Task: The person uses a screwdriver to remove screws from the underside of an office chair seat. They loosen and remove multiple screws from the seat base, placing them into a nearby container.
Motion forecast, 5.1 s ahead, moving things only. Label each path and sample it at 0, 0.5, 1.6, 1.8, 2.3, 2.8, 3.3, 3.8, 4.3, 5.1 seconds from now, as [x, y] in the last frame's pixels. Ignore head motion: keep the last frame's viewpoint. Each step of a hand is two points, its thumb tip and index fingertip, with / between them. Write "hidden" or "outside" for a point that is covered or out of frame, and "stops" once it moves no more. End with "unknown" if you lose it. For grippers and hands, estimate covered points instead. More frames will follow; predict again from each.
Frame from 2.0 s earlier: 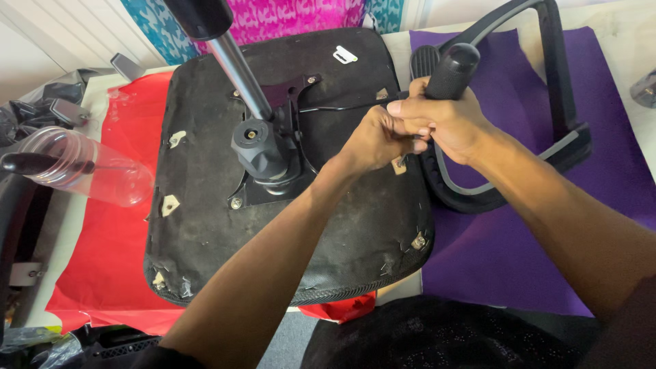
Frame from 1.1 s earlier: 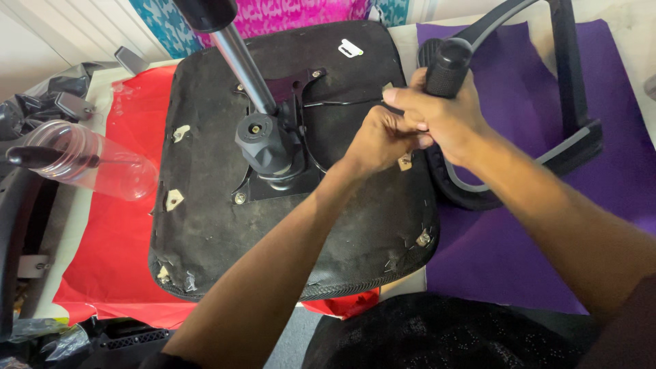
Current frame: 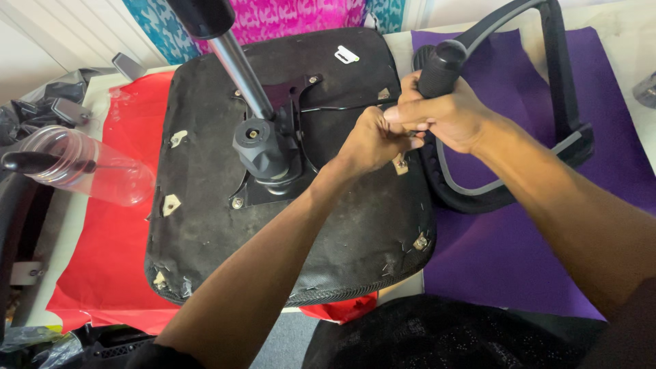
black-handled screwdriver: [435, 85] [423, 93] [424, 90] [430, 88] [441, 91] [426, 92] [441, 88] [426, 94] [430, 93] [432, 88]
left hand: [417, 141]/[426, 129] [407, 142]/[405, 151] [413, 145]/[410, 151] [407, 146]/[420, 146] [418, 148]/[423, 148] [410, 136]/[406, 144] [424, 142]/[428, 133] [414, 144]/[404, 145] [418, 143]/[422, 135] [423, 143]/[429, 128]
right hand: [393, 111]/[424, 107] [370, 115]/[405, 90] [375, 106]/[405, 91] [380, 103]/[408, 94] [390, 97]/[416, 108] [373, 109]/[407, 90] [392, 100]/[422, 110] [374, 106]/[412, 84] [383, 103]/[411, 112] [384, 106]/[416, 113]

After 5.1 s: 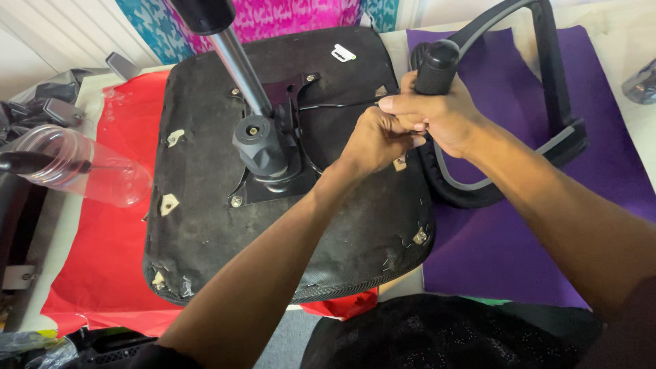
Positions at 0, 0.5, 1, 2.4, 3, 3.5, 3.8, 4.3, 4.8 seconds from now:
black-handled screwdriver: [432, 85] [427, 92] [435, 84] [441, 87] [417, 86] [427, 89] [424, 94] [403, 85] [409, 76]
left hand: [422, 141]/[428, 125] [411, 141]/[407, 148] [422, 138]/[420, 134] [417, 139]/[417, 142] [404, 145]/[409, 143] [413, 143]/[412, 150] [407, 140]/[414, 141] [400, 138]/[407, 128] [411, 127]/[411, 128]
right hand: [386, 102]/[417, 108] [376, 100]/[410, 81] [388, 83]/[406, 90] [392, 95]/[418, 103] [379, 102]/[406, 84] [381, 95]/[405, 108] [379, 101]/[396, 110] [382, 105]/[394, 93] [382, 100]/[397, 83]

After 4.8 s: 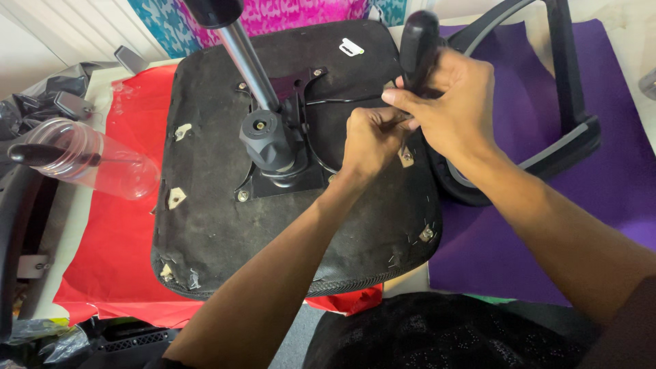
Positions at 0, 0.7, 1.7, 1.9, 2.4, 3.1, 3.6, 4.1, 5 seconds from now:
black-handled screwdriver: [414, 70] [430, 56] [422, 73] [423, 68] [421, 66] [430, 76] [424, 73] [428, 79] [448, 83]
left hand: [416, 122]/[415, 123] [424, 107]/[410, 118] [414, 129]/[419, 123] [419, 126]/[418, 124] [419, 125]/[420, 117] [422, 132]/[421, 136] [420, 128]/[420, 123] [421, 134]/[424, 130] [428, 136]/[429, 131]
right hand: [387, 94]/[402, 77] [402, 73]/[415, 54] [398, 99]/[414, 83] [406, 96]/[413, 76] [401, 96]/[405, 75] [420, 106]/[409, 76] [401, 102]/[416, 77] [415, 107]/[402, 83] [418, 119]/[408, 90]

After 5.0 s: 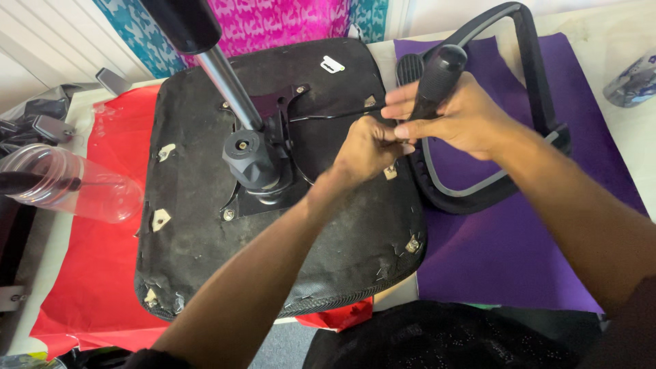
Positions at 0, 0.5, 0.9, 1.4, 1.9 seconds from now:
black-handled screwdriver: [430, 94] [403, 94] [417, 98] [429, 98] [426, 98]
left hand: [413, 146]/[414, 141] [402, 140]/[402, 142] [402, 149]/[403, 151] [411, 143]/[410, 138] [410, 149]/[405, 150]
right hand: [402, 131]/[392, 103] [384, 121]/[390, 104] [409, 131]/[390, 113] [390, 120]/[412, 101] [404, 136]/[382, 109]

